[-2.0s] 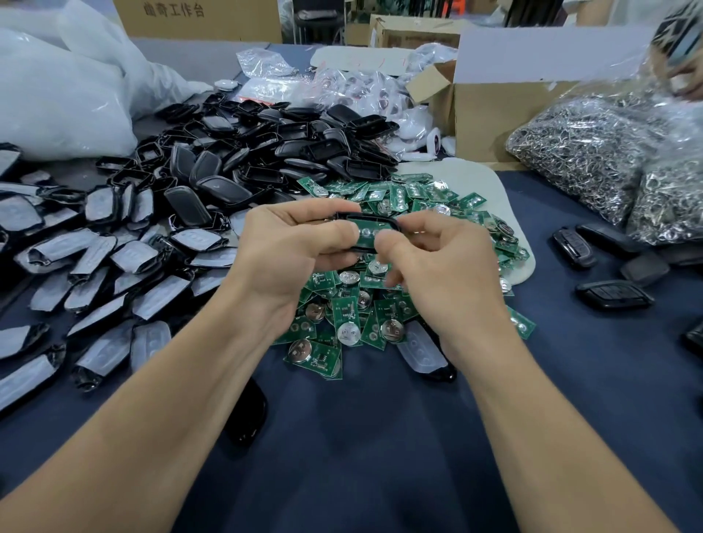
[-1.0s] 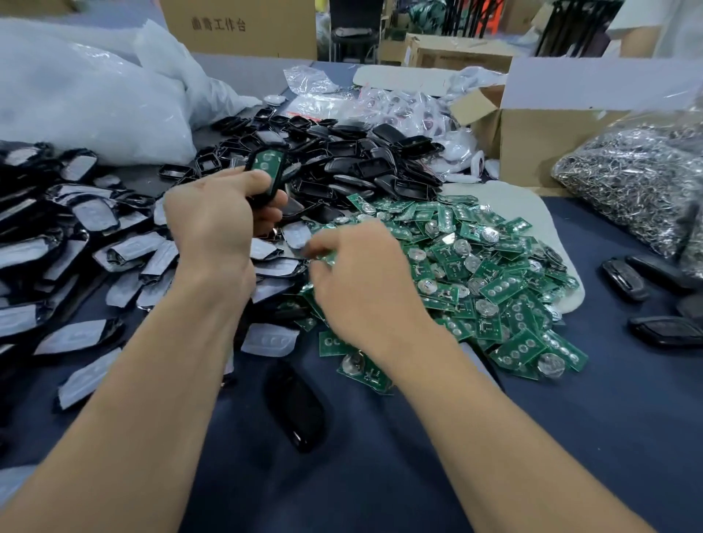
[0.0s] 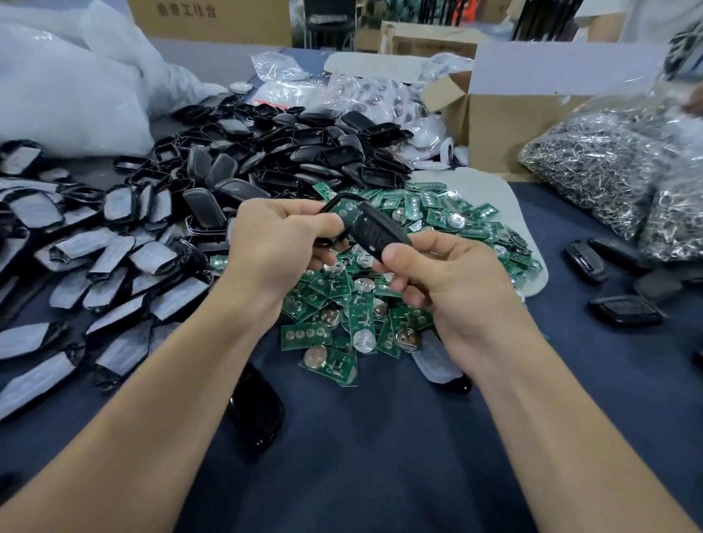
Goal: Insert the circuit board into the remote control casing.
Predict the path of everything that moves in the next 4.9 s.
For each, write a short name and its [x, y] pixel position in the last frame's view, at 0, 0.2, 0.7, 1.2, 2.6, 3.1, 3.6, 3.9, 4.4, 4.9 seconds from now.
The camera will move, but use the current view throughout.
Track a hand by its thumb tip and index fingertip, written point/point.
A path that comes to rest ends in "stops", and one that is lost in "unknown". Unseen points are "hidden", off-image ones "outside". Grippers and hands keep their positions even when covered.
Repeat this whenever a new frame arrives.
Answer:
black remote casing half (first): [342, 218] [346, 218] [341, 221] [340, 222] [323, 213] [329, 223] [324, 214] [327, 216] [330, 223] [362, 230]
green circuit board (first): [345, 214] [351, 215] [343, 212] [342, 209] [323, 213] [329, 224] [324, 213] [327, 215] [330, 220] [363, 227]
black remote cover with gray button pad (first): [380, 232] [386, 231] [381, 234] [382, 229] [366, 254] [375, 256] [372, 253] [380, 256] [403, 236] [413, 227]
left hand: [334, 223]/[333, 218] [341, 223]/[342, 222] [366, 228]/[363, 219] [360, 220]/[365, 221] [354, 239]/[317, 249] [370, 246]/[338, 261] [371, 229]/[343, 246] [375, 236]/[355, 251] [324, 201]/[354, 214] [360, 227]/[367, 214]
right hand: [378, 257]/[386, 253] [379, 249]/[400, 253] [377, 247]/[386, 247] [373, 260]/[391, 243] [362, 273]/[368, 258] [367, 272]/[369, 258] [393, 225]/[359, 250] [391, 238]/[353, 250] [412, 226]/[368, 228] [420, 228]/[392, 222]

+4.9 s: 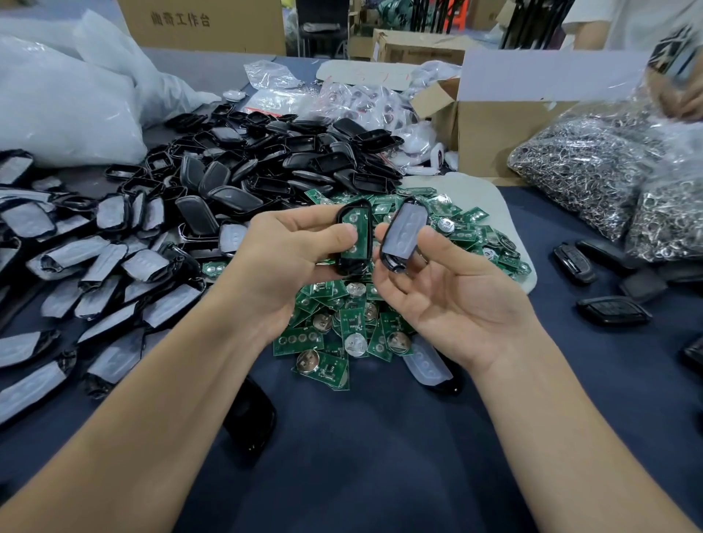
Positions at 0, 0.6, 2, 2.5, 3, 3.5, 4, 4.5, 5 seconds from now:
black remote casing half (first): [354, 236] [360, 229] [384, 243] [387, 244] [387, 243] [391, 241] [391, 240] [392, 242] [383, 233]
green circuit board (first): [355, 233] [361, 220] hidden hidden hidden hidden hidden hidden hidden
black remote cover with gray button pad (first): [403, 233] [388, 237] [391, 243] [392, 246] [392, 246] [394, 243] [394, 242] [396, 243] [385, 234]
left hand: [351, 233]/[359, 220] [367, 224]/[372, 197] [369, 240]/[381, 222] [381, 232]/[385, 227] [367, 226]/[384, 221] [370, 234]/[377, 216] [372, 236]/[387, 219] [375, 247]/[380, 224] [373, 242]/[384, 213]
right hand: [410, 233]/[383, 228] [390, 246]/[382, 220] [372, 248]/[390, 231] [367, 254]/[380, 217] [373, 264]/[377, 210] [383, 256]/[387, 223] [375, 251]/[383, 232] [382, 253]/[388, 221] [384, 248]/[380, 229]

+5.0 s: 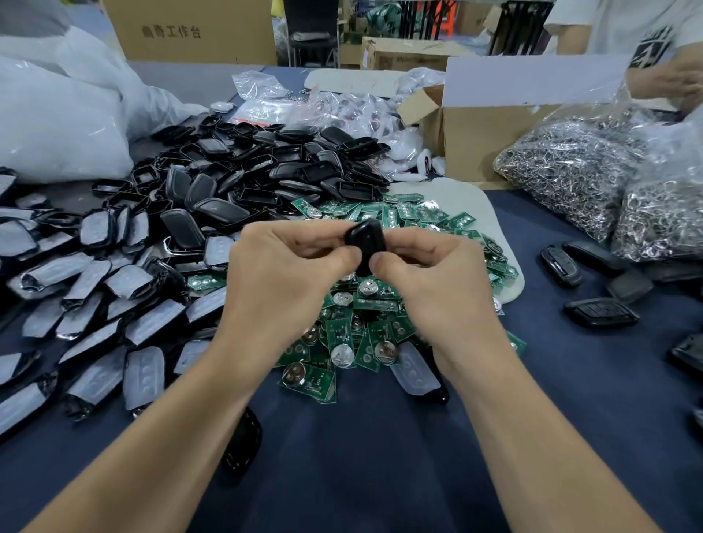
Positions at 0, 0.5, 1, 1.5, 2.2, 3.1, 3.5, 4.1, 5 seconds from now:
left hand: [356, 253]/[365, 224] [368, 236]/[372, 217] [365, 248]/[374, 221] [369, 251]/[368, 233] [359, 257]/[362, 223] [356, 256]/[376, 211] [370, 262]/[371, 227] [374, 258]/[375, 228] [293, 220]/[300, 211]
right hand: [368, 259]/[363, 239] [378, 256]/[377, 243] [369, 259]/[372, 249] [378, 255]/[380, 249] [370, 254]/[372, 243] [366, 265]/[362, 242] [373, 268]/[376, 241] [368, 273]/[380, 246] [459, 230]/[464, 204]

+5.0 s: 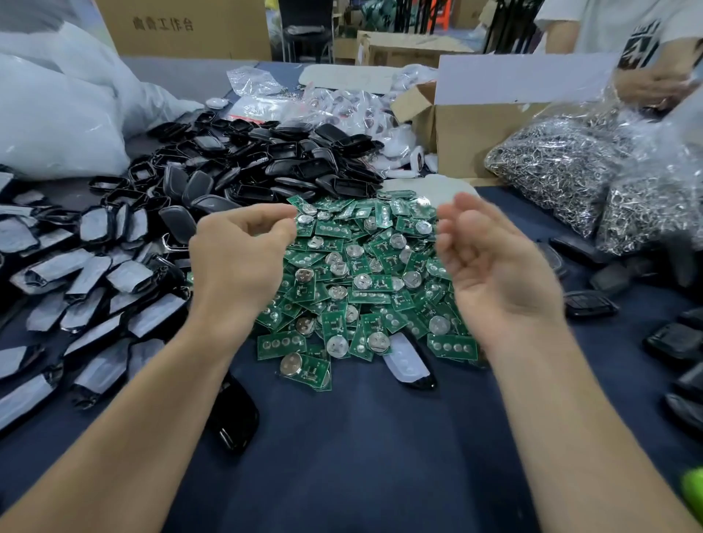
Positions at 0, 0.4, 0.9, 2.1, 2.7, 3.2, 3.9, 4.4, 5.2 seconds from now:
black remote casing half (second): hidden hidden [246, 221] [313, 228] [358, 230] [359, 229] [356, 230] [360, 232] [352, 245]
green circuit board (second): hidden hidden hidden hidden [366, 238] [388, 226] [397, 226] [375, 234] [364, 252]
left hand: [290, 217]/[296, 208] [223, 240]/[208, 205] [234, 235]/[241, 232] [302, 228]/[317, 227] [344, 248]/[361, 237] [345, 252]/[358, 240] [344, 250]/[353, 239] [361, 264]/[377, 238] [355, 228]/[366, 241]
right hand: [448, 226]/[453, 201] [382, 282]/[360, 259] [374, 257]/[375, 265] [366, 266]/[387, 267] [365, 257]/[378, 245] [386, 243]/[398, 235] [409, 224]/[406, 236] [385, 235]/[381, 250] [368, 243]/[374, 262]

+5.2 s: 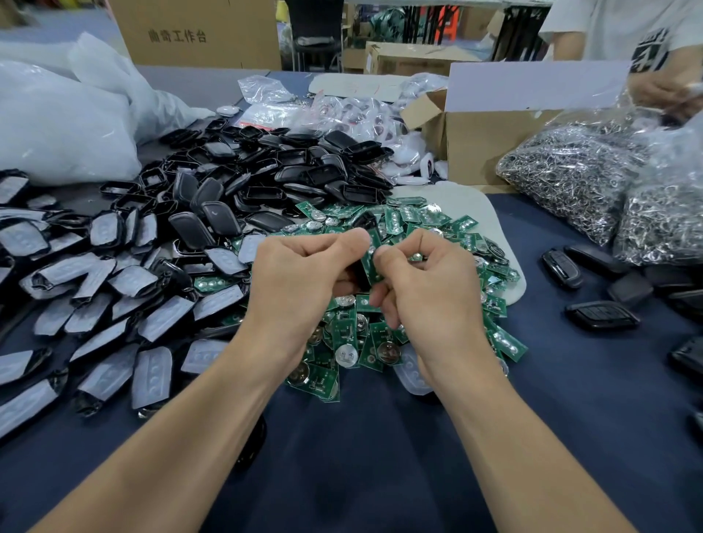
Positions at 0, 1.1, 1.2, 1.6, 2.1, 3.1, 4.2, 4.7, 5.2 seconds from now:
black remote casing half (second): [360, 251] [375, 267] [376, 269] [376, 272] [359, 262] [192, 200] [345, 258] [348, 258] [342, 267]
green circuit board (second): [372, 258] [376, 272] [377, 273] [377, 278] [359, 268] [195, 202] [346, 261] [348, 262] [344, 269]
black remote cover with gray button pad (second): [219, 303] [219, 303] [219, 303] [219, 303] [219, 303] hidden [389, 256] [386, 270] [394, 263]
left hand: [364, 234]/[375, 246] [375, 246]/[384, 235] [380, 245]/[384, 230] [372, 252]/[382, 234] [358, 249]/[360, 241] [193, 192]/[187, 186] [343, 245]/[343, 239] [346, 244]/[348, 240] [343, 253]/[334, 234]
right hand: [377, 249]/[384, 268] [376, 252]/[374, 252] [377, 253]/[376, 252] [376, 246]/[373, 267] [365, 251]/[367, 257] [213, 309]/[206, 297] [403, 243]/[388, 250] [392, 273]/[390, 220] [398, 264]/[408, 241]

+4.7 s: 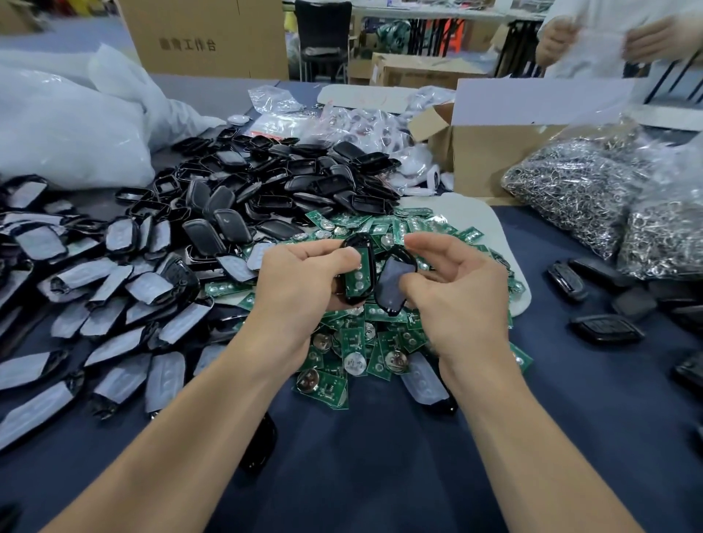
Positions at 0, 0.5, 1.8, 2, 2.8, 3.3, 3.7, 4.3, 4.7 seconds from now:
black remote casing half (second): [357, 268] [351, 276] [339, 260] [343, 266] [338, 269] [359, 263] [357, 271] [343, 286] [341, 278]
green circuit board (second): [357, 271] [352, 278] [341, 263] [343, 262] [351, 261] [356, 260] [360, 279] [344, 294] [340, 288]
black remote cover with gray button pad (second): [394, 280] [403, 273] [420, 285] [415, 294] [400, 266] [406, 255] [387, 257] [375, 289] [363, 301]
left hand: [355, 254]/[358, 250] [352, 262]/[344, 244] [352, 250]/[346, 232] [372, 261]/[366, 253] [368, 269]/[371, 266] [367, 272]/[368, 238] [365, 256]/[373, 252] [360, 269]/[370, 274] [358, 253]/[370, 256]
right hand: [401, 283]/[400, 232] [406, 275]/[417, 252] [428, 283]/[435, 262] [421, 277]/[427, 264] [402, 269]/[415, 253] [407, 272]/[409, 259] [380, 276]/[388, 274] [382, 288]/[368, 283] [377, 299]/[369, 283]

